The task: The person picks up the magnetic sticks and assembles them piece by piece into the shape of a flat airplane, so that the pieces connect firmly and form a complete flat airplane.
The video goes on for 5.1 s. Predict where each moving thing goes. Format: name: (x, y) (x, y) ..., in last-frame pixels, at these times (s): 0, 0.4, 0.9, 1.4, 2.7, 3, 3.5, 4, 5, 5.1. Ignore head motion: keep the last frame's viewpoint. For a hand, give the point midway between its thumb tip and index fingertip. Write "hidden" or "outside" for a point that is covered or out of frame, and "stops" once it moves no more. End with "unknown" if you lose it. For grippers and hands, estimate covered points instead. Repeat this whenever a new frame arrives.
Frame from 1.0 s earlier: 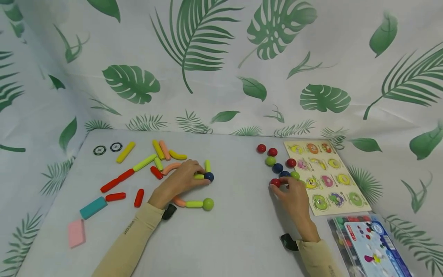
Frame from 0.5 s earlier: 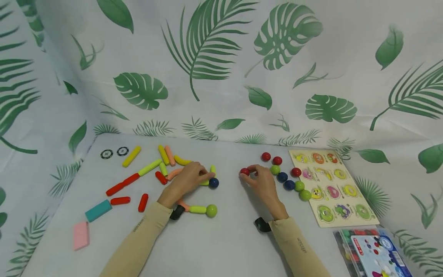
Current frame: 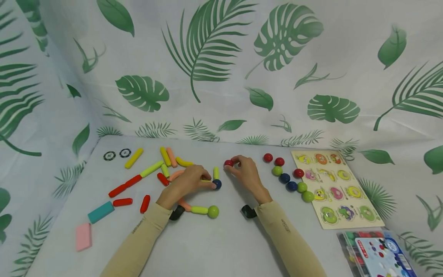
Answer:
red magnetic ball: (228, 164) (222, 163) (218, 164) (215, 165) (212, 168) stops
curved yellow magnetic stick: (184, 162) (184, 162) (184, 162) (184, 162) (184, 162) (184, 162) (184, 162) (186, 164) (216, 169) (223, 173)
left hand: (221, 184) (221, 186) (220, 188) (219, 188) (215, 191) (214, 191) (208, 181) (193, 162) (223, 172) (230, 175)
right hand: (236, 165) (229, 163) (226, 164) (225, 164) (227, 184) (225, 203) (223, 210) (233, 207) (242, 203) (244, 202)

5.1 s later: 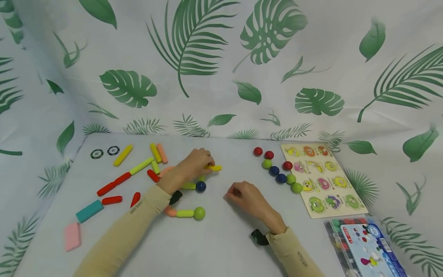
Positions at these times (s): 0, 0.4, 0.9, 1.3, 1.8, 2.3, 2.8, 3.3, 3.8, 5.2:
curved yellow magnetic stick: (214, 168) (227, 180) (223, 180) (221, 180) (223, 173) (230, 165) (217, 158) (210, 158) stops
left hand: (221, 169) (232, 181) (214, 163) (207, 161) (209, 161) (210, 162) (209, 162) (209, 162) (209, 162) (213, 157)
right hand: (234, 196) (239, 195) (241, 191) (231, 182) (231, 175) (238, 167) (226, 159) (220, 158) (222, 159) (263, 151)

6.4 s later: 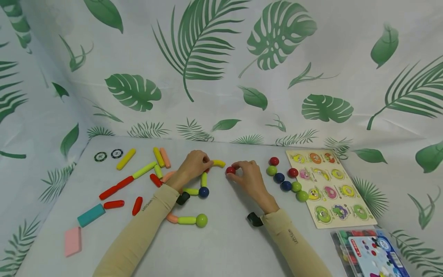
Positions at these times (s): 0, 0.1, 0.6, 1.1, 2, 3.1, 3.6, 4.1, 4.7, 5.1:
long lime green magnetic stick: (144, 170) (144, 170) (144, 170) (144, 170) (145, 167) (148, 166) (147, 162) (190, 164) (232, 190) (232, 192)
pair of joined red magnetic sticks: (116, 188) (116, 188) (116, 188) (116, 188) hidden hidden (128, 191) (124, 193) stops
left hand: (219, 163) (219, 162) (218, 163) (206, 159) (151, 169) (150, 174) (149, 169) (191, 170) (229, 193) (229, 194)
right hand: (237, 172) (236, 171) (233, 169) (234, 169) (246, 176) (247, 177) (248, 176) (251, 175) (257, 174) (256, 175)

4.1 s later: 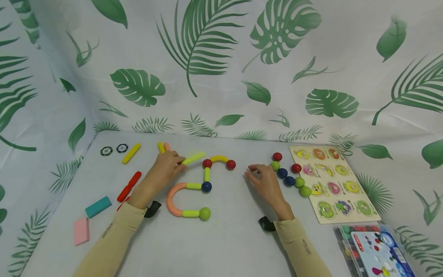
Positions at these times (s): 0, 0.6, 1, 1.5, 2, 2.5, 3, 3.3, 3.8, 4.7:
long lime green magnetic stick: (193, 158) (234, 185) (235, 187) (233, 188) (231, 187) (234, 183) (232, 180) stops
lime green magnetic ball: (275, 165) (275, 165) (275, 165) (275, 165) (275, 165) (275, 165) (275, 165) (275, 165) (276, 166) (262, 173)
left hand: (194, 165) (232, 188) (232, 189) (219, 182) (215, 187) (216, 188) (216, 188) (216, 188) (216, 188) (228, 181)
right hand: (254, 171) (260, 169) (259, 171) (246, 179) (238, 188) (243, 183) (240, 178) (240, 177) (274, 162) (268, 173)

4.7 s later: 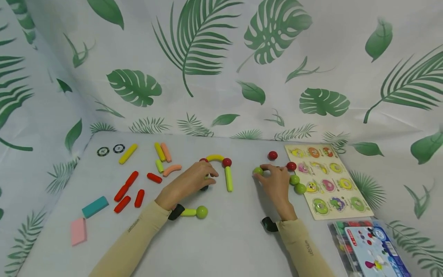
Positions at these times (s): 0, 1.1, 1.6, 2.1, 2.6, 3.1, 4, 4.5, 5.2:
lime green magnetic ball: (258, 172) (235, 197) (231, 195) (230, 194) (229, 194) (230, 194) (231, 192) (232, 191) (230, 187)
short red magnetic stick: (154, 178) (154, 178) (154, 178) (154, 178) (155, 178) (157, 177) (220, 190) (219, 191) (217, 187)
left hand: (224, 180) (238, 179) (237, 179) (229, 176) (167, 174) (166, 178) (226, 192) (226, 191) (220, 186)
right hand: (264, 171) (242, 196) (238, 195) (236, 195) (236, 195) (237, 195) (238, 194) (239, 193) (236, 188)

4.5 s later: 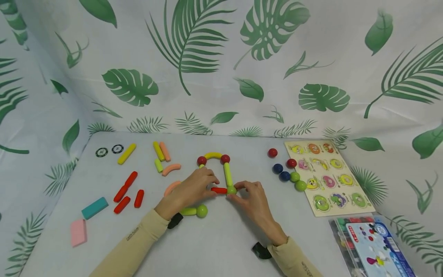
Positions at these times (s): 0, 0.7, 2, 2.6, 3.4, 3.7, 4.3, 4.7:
red magnetic ball: (201, 161) (201, 161) (200, 160) (199, 148) (197, 145) stops
curved yellow magnetic stick: (213, 155) (213, 155) (210, 153) (208, 141) (206, 138) stops
red magnetic ball: (225, 159) (223, 155) (222, 153) (219, 142) (217, 139) stops
long lime green magnetic stick: (228, 175) (226, 171) (224, 168) (222, 156) (219, 152) stops
lime green magnetic ball: (231, 190) (229, 186) (227, 183) (224, 170) (222, 165) stops
short red magnetic stick: (219, 190) (217, 186) (214, 183) (212, 170) (210, 165) stops
magnetic assembly of green and peach sticks with blue and green balls: (188, 194) (188, 194) (186, 194) (184, 179) (183, 175) stops
left hand: (226, 190) (219, 185) (194, 184) (193, 169) (184, 163) (154, 166) (132, 179) (136, 186)
right hand: (238, 192) (236, 186) (233, 183) (230, 169) (229, 166) (231, 167) (235, 170) (235, 171)

